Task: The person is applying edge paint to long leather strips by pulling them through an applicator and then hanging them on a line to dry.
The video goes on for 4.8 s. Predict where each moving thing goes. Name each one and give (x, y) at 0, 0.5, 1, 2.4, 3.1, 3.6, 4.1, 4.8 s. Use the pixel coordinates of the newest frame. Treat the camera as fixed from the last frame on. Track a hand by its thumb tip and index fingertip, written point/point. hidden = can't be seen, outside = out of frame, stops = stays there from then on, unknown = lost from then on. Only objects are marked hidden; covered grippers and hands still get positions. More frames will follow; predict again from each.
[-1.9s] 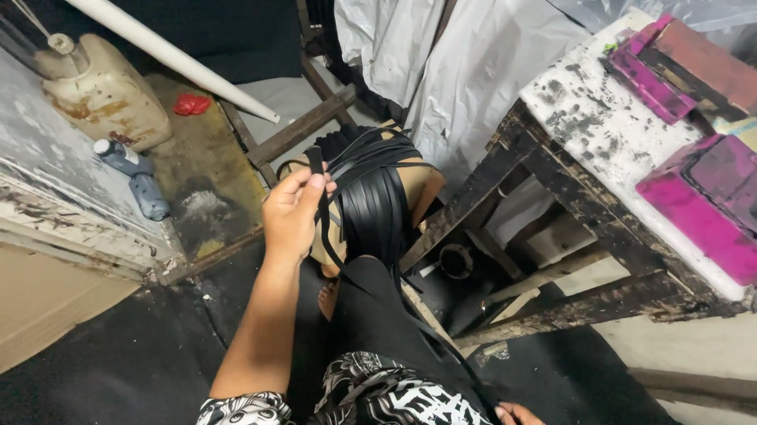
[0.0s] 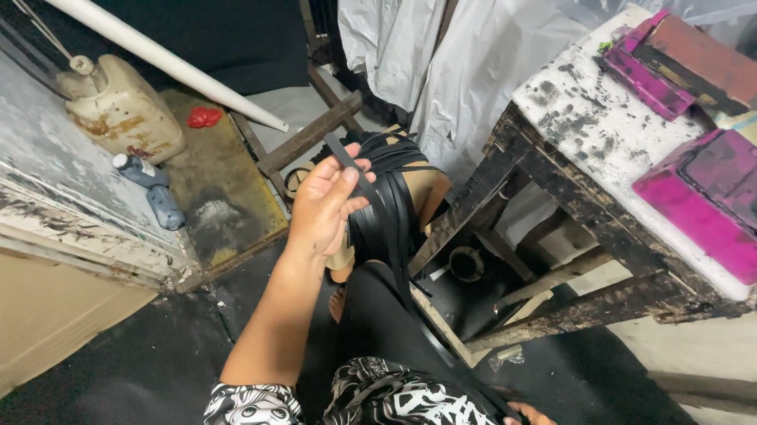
single black leather strip: (400, 266) (404, 266) (408, 274) hidden hidden (479, 268) (378, 54) (308, 273)
bundle of black leather strips: (376, 153) (376, 153) (376, 153) (349, 156) (339, 130) (261, 60) outside (177, 155)
left hand: (351, 171)/(352, 150) (357, 165)/(354, 155) (371, 202)/(385, 185) (345, 199)/(328, 169) (345, 158)/(338, 142) (267, 95)/(262, 90) outside/(19, 189) (179, 193)/(183, 155)

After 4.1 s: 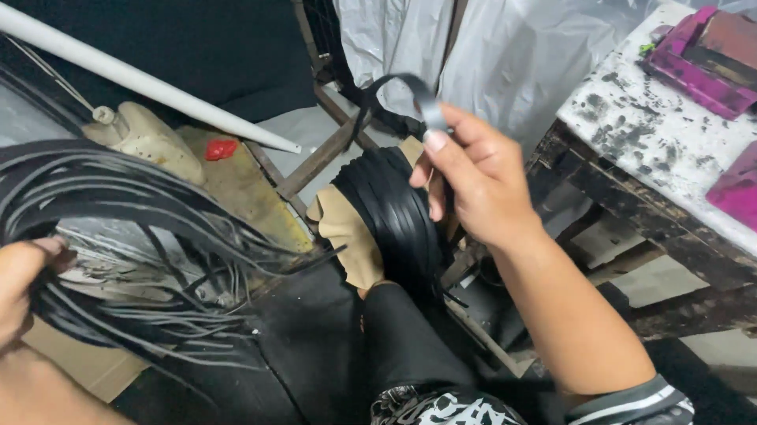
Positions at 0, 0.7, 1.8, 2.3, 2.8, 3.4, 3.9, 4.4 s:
single black leather strip: (420, 94) (357, 309) hidden hidden hidden hidden hidden hidden
bundle of black leather strips: (53, 189) (236, 216) (376, 101) (362, 127) (355, 68) (377, 158) (382, 197) (386, 188)
left hand: (54, 248)/(75, 255) (231, 249)/(229, 209) (368, 222)/(366, 194) (329, 204)/(327, 189) (310, 184)/(307, 160) (333, 218)/(337, 200) (346, 251)/(341, 232) (368, 231)/(331, 218)
right hand: (433, 140)/(418, 111) (368, 317)/(353, 312) (375, 41)/(356, 29) (385, 70)/(375, 63) outside (406, 124)/(410, 131) (488, 363)/(492, 353) outside

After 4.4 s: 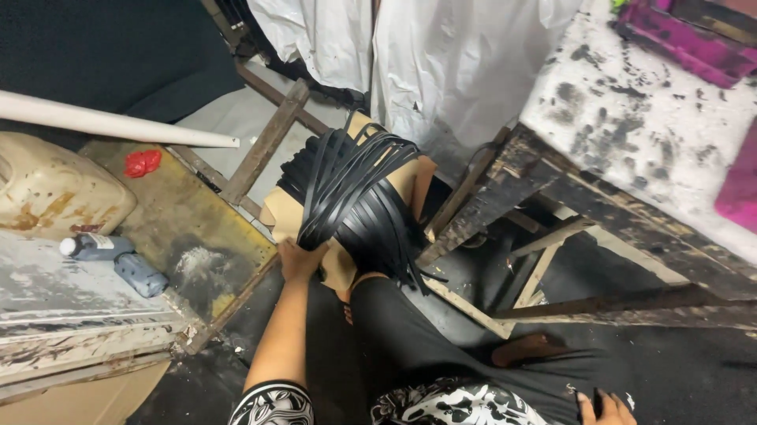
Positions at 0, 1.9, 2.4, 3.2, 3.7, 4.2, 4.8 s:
single black leather strip: hidden hidden (344, 227) (372, 301) (450, 314) (525, 314) (507, 320)
left hand: (330, 243)/(286, 235) (305, 229)/(294, 227) (343, 220)/(335, 216) (358, 254)/(363, 251) (400, 272)/(411, 254) (458, 245)/(458, 223) (395, 219)/(400, 198)

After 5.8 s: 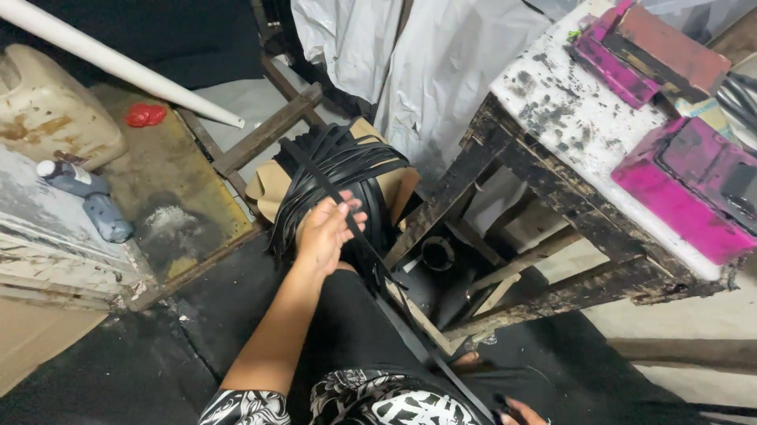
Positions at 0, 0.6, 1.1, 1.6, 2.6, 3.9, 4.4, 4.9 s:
bundle of black leather strips: (325, 165) (325, 165) (322, 181) (304, 158) (309, 149) (326, 164) stops
single black leather strip: (393, 283) (384, 283) (412, 308) (446, 338) (330, 192) hidden hidden hidden
left hand: (345, 206)/(350, 196) (363, 238)/(371, 235) (304, 222)/(282, 195) (298, 173)/(286, 154) (300, 160)/(286, 140) (338, 184)/(332, 190) (335, 190)/(334, 194) (340, 190)/(334, 199)
right hand: (502, 413)/(506, 397) (417, 349)/(411, 343) unknown

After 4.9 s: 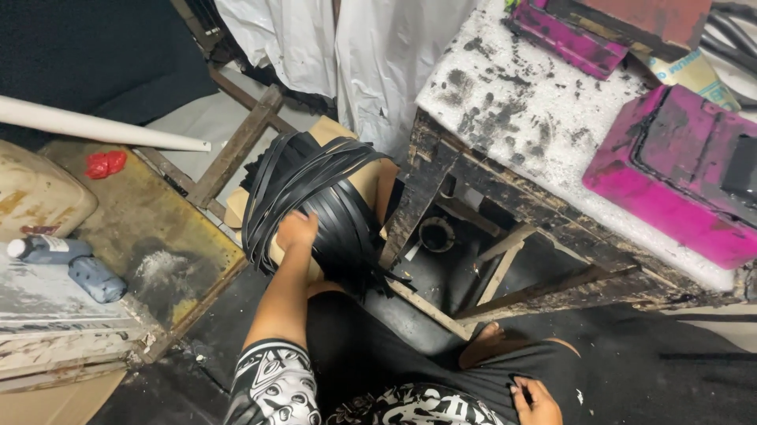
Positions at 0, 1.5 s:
left hand: (313, 212)/(309, 222) (290, 217)/(293, 222)

